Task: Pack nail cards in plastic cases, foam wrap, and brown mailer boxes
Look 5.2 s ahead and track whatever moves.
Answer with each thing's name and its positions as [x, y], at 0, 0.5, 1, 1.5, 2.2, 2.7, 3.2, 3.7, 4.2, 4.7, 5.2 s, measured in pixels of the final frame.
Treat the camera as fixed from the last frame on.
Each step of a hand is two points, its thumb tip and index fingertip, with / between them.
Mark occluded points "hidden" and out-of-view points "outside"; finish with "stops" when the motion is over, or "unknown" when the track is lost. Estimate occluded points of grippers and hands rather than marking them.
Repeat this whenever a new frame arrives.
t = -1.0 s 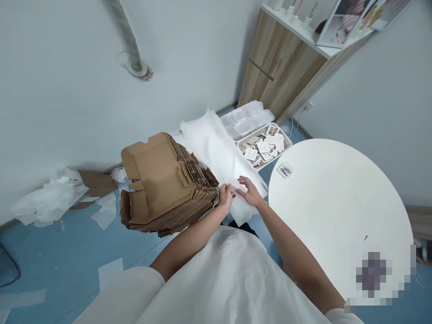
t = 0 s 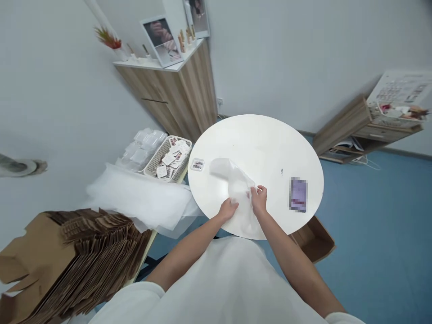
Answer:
white foam wrap sheet: [238, 187] [240, 189] [249, 182] [248, 183] [248, 184] stops
clear plastic case with nail card: [197, 165] [197, 165] [197, 165] [197, 165] [197, 165] [201, 167] [241, 197] [248, 204] [244, 208] stops
left hand: [238, 204]/[235, 203] [232, 208]/[229, 209] [235, 196]/[231, 193] [238, 206]/[240, 196] [195, 171]/[190, 164] [198, 173]/[198, 167] [233, 202]/[236, 195] [240, 214]/[241, 203] [237, 227]/[238, 217] [228, 219]/[231, 221] [227, 208]/[229, 208]
right hand: [253, 188]/[257, 185] [255, 182]/[259, 177] [253, 194]/[255, 182] [251, 202]/[252, 189] [205, 175]/[207, 170] [202, 177]/[206, 169] [249, 207]/[245, 200] [254, 219]/[252, 209] [254, 220]/[252, 222] [258, 228]/[257, 226] [258, 212]/[259, 216]

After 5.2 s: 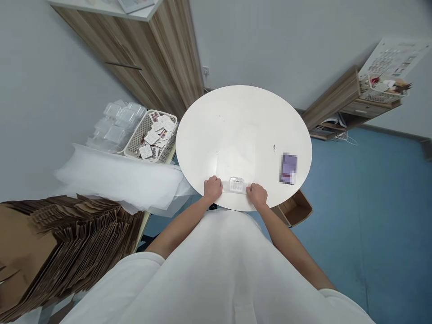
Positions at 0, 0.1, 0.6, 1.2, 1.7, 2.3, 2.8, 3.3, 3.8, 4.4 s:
white foam wrap sheet: [237, 164] [237, 163] [237, 162] [237, 171] [236, 166] [237, 165] [238, 166] [233, 170] [230, 172] [234, 173]
left hand: [220, 185]/[221, 185] [221, 185]/[224, 182] [229, 195]/[233, 189] [231, 198]/[232, 193] [229, 180]/[229, 180] [225, 179]/[225, 171] [232, 191]/[236, 182] [232, 186]/[231, 186] [224, 179]/[220, 181] [231, 189]/[233, 177]
right hand: [250, 187]/[250, 191] [250, 187]/[249, 186] [241, 195]/[241, 190] [239, 199]/[241, 197] [243, 179]/[243, 184] [250, 180]/[246, 176] [241, 192]/[240, 184] [240, 187]/[241, 185] [240, 180]/[241, 179] [241, 189]/[237, 179]

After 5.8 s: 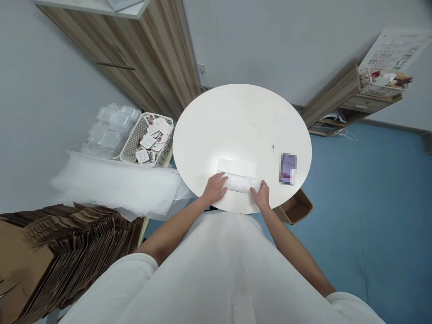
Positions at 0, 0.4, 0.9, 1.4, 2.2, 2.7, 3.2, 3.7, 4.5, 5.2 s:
white foam wrap sheet: [238, 177] [235, 176] [234, 177] [230, 176] [227, 183] [230, 184] [229, 181] [228, 181] [229, 191] [232, 180]
left hand: [225, 188]/[227, 178] [232, 199]/[238, 184] [235, 202]/[241, 187] [232, 202]/[238, 190] unknown
right hand: [251, 188]/[262, 180] [246, 186]/[251, 181] [246, 183]/[246, 185] [241, 191]/[241, 180] [235, 197]/[233, 182] [232, 197]/[230, 183] [228, 192]/[228, 183] [229, 195]/[230, 181] [231, 203]/[229, 195] [233, 190]/[231, 182]

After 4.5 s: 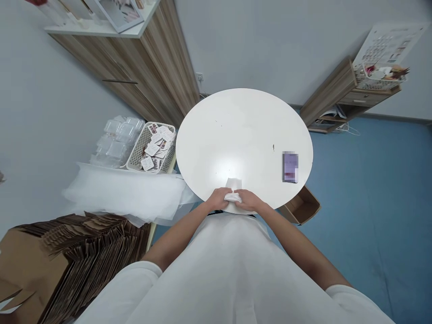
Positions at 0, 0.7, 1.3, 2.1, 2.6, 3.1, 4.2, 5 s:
white foam wrap sheet: [233, 192] [233, 182] [234, 182] [201, 158] [189, 146] stops
left hand: [228, 204]/[233, 193] [229, 184]/[225, 180] [227, 184]/[224, 183] [196, 170]/[195, 162] [185, 160]/[183, 150] [186, 160]/[182, 151] [193, 201]/[193, 193] [30, 314]/[24, 301]
right hand: [236, 204]/[233, 196] [237, 191]/[235, 183] [240, 192]/[236, 184] [205, 171]/[206, 162] [191, 161]/[194, 150] [190, 162]/[194, 150] [214, 191]/[212, 188] [54, 276]/[37, 278]

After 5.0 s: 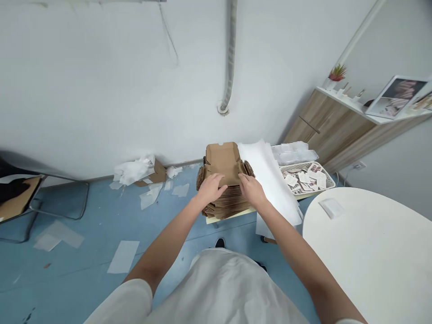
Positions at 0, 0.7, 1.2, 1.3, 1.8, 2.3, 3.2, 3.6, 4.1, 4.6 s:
brown cardboard mailer box: [223, 166] [224, 168] [222, 166] [223, 167] [224, 168] [227, 176] [372, 243] [386, 285] [377, 295] [383, 300]
left hand: [227, 187]/[226, 178] [221, 192]/[216, 187] [217, 186]/[216, 191] [217, 186]/[217, 191] [210, 186]/[213, 188] [223, 207]/[226, 208] [333, 236]/[331, 220] [347, 251]/[354, 247] [345, 258]/[354, 254] [349, 281]/[355, 261]
right hand: [243, 185]/[237, 177] [251, 164]/[251, 164] [228, 194]/[228, 194] [229, 194]/[230, 197] [235, 189]/[239, 182] [251, 185]/[254, 178] outside/[431, 309] outside outside outside

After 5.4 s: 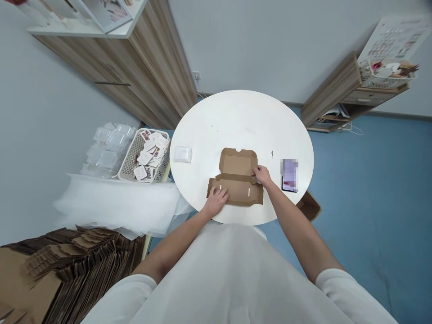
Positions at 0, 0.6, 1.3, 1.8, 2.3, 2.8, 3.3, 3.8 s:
left hand: [222, 199]/[230, 195] [223, 198]/[230, 177] [224, 200]/[226, 176] [207, 193]/[205, 183] [214, 190]/[213, 183] [214, 188]/[216, 186] [212, 191]/[211, 190] [218, 205]/[214, 177]
right hand: [254, 170]/[253, 172] [251, 172]/[251, 174] [245, 201]/[243, 176] [240, 202]/[241, 176] [237, 202]/[239, 176] [236, 207]/[237, 178] stops

